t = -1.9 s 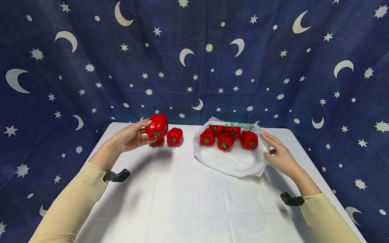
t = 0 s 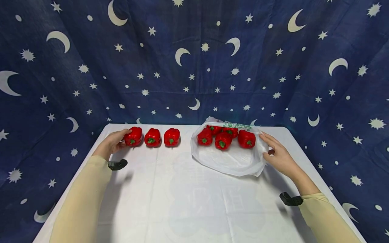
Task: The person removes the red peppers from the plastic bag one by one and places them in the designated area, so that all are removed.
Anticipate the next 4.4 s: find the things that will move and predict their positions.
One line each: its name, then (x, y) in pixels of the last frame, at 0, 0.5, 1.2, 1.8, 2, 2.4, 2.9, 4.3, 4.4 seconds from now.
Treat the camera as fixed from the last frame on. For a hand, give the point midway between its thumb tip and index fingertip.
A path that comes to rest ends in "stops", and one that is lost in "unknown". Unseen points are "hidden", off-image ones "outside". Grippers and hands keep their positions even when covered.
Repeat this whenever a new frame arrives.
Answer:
left hand: (130, 132) (129, 134) (128, 134) (120, 125) (124, 120) (146, 120) (172, 139) (228, 144) (229, 141)

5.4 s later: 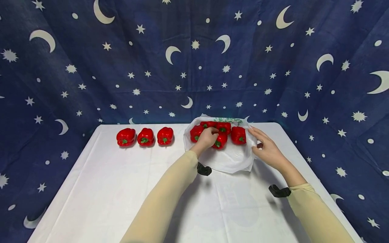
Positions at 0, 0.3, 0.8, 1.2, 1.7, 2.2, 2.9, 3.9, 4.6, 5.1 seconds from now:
red bell pepper: (220, 140) (222, 144) (223, 146) (222, 146) (219, 148) (214, 149) (197, 150) (139, 131) (114, 127) (105, 130)
left hand: (220, 133) (221, 138) (223, 142) (222, 142) (219, 142) (214, 143) (196, 144) (134, 126) (110, 121) (101, 125)

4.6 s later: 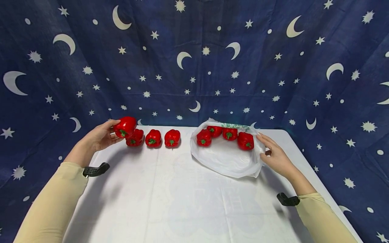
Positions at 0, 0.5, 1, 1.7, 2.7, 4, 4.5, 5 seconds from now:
red bell pepper: (125, 127) (116, 130) (115, 135) stops
left hand: (121, 121) (113, 125) (110, 131) (113, 133) (106, 132) (147, 112) (170, 130) (198, 151)

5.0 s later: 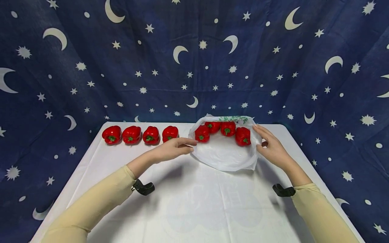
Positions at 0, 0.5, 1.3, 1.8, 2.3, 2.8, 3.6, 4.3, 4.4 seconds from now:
red bell pepper: (243, 136) (243, 136) (243, 136) (243, 136) (244, 137) (244, 138) (242, 141) (234, 147) (230, 148)
left hand: (196, 148) (226, 145) (232, 136) (239, 136) (241, 136) (242, 136) (240, 140) (231, 145) (227, 146)

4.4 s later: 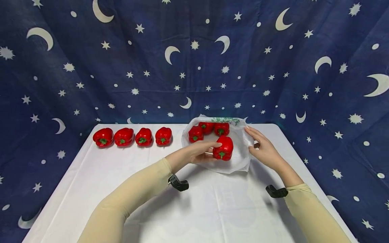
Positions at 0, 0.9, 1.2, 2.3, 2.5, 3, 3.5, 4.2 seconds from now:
red bell pepper: (223, 148) (179, 148) (166, 152) (160, 159) stops
left hand: (221, 146) (178, 147) (165, 151) (159, 158) (159, 159) (157, 160) (154, 159) (147, 144)

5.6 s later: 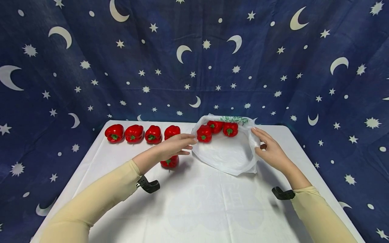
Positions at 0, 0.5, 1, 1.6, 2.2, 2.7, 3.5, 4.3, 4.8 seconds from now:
red bell pepper: (204, 134) (204, 134) (204, 134) (206, 134) (205, 133) (207, 135) (217, 144) stops
left hand: (198, 140) (208, 137) (204, 134) (205, 132) (201, 130) (204, 132) (214, 143) (218, 141) (219, 138)

